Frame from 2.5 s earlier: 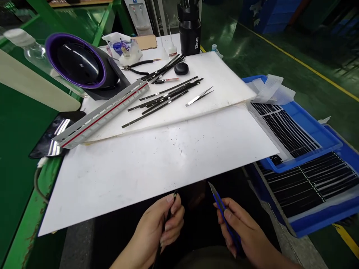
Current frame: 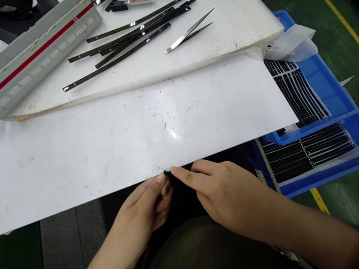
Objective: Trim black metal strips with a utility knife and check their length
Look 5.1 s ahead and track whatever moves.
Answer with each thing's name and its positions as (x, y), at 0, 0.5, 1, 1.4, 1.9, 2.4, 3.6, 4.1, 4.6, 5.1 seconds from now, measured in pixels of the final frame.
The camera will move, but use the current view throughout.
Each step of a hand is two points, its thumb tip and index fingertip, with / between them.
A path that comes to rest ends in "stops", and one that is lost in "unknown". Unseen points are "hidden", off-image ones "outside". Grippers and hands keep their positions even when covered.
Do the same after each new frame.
blue utility knife: (171, 171) (171, 172) (172, 169) (173, 171) (172, 171) (174, 173) (173, 174) (196, 181) (270, 91) (235, 114)
thin black metal strip: (149, 241) (149, 243) (147, 240) (148, 241) (149, 243) (147, 247) (151, 246) (151, 244) (123, 220) (143, 257)
left hand: (167, 176)/(164, 200) (167, 176)/(165, 200) (167, 173)/(164, 200) (167, 173)/(164, 199) (167, 173)/(164, 199) (165, 174)/(161, 198) (169, 175)/(166, 196) (167, 173)/(165, 196) (127, 242)/(149, 233) unknown
right hand: (199, 187)/(170, 169) (198, 187)/(171, 171) (201, 184)/(173, 167) (199, 186)/(171, 169) (198, 188)/(173, 171) (201, 187)/(174, 169) (202, 190)/(173, 171) (202, 192)/(174, 171) (264, 120)/(284, 58) (236, 122)/(220, 100)

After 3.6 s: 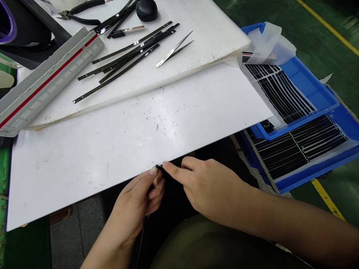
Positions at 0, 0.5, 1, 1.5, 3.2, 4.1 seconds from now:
blue utility knife: (163, 166) (184, 171) (223, 92) (200, 111) (212, 113) (212, 113)
thin black metal strip: (144, 224) (144, 224) (119, 193) (131, 211) (125, 130) (106, 143)
grey plastic shell with red stripe: (49, 82) (49, 82) (49, 82) (49, 82) (136, 128) (141, 128)
left hand: (160, 167)/(158, 186) (159, 166)/(158, 186) (121, 205)/(140, 207) (126, 218)/(160, 216) outside/(17, 203) (7, 237)/(50, 190)
right hand: (189, 179)/(164, 164) (189, 181)/(165, 164) (230, 115)/(219, 71) (203, 117)/(191, 102) unknown

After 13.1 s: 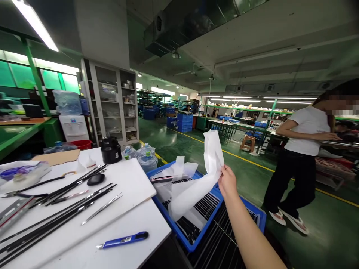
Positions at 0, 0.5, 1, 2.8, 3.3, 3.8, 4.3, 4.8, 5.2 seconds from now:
white foam wrapping sheet: (202, 178) (199, 184) (209, 212) outside outside outside outside (246, 265) (237, 259)
right hand: (222, 163)/(219, 162) (240, 211)/(234, 208) (245, 211)/(239, 209) (301, 254)/(286, 247) outside outside (283, 264)/(287, 263) (277, 245)/(283, 245) (269, 238)/(273, 237)

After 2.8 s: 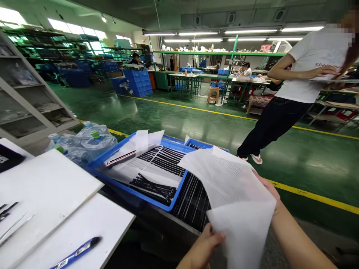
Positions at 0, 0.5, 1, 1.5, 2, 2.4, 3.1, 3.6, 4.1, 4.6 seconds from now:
white foam wrapping sheet: (236, 198) (240, 212) (215, 212) (214, 201) (215, 195) (208, 195) (202, 193) (203, 188) stops
left hand: (225, 237)/(223, 227) outside/(230, 268) (193, 228)/(193, 220) (186, 223)/(183, 212) (185, 221)/(192, 219) (175, 220)/(180, 217) (178, 221)/(173, 213) (185, 216)/(180, 204) (182, 214)/(177, 210) (189, 218)/(185, 216)
right hand: (252, 175)/(243, 175) (252, 181)/(250, 182) (241, 185)/(243, 184) (238, 180)/(240, 178) (235, 171)/(238, 169) (230, 169)/(232, 167) (215, 166)/(218, 164) (214, 171)/(215, 166) (216, 166)/(218, 164) (214, 169)/(217, 166)

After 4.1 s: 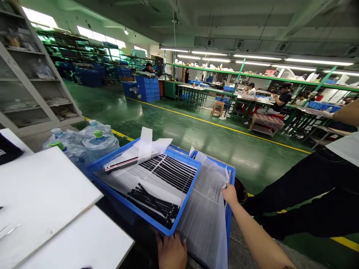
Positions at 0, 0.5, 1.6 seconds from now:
white foam wrapping sheet: (206, 209) (206, 209) (214, 199)
left hand: (183, 240)/(177, 232) (191, 246)/(186, 242) unknown
right hand: (222, 184)/(224, 182) (220, 187)/(223, 184) (171, 220)/(171, 217)

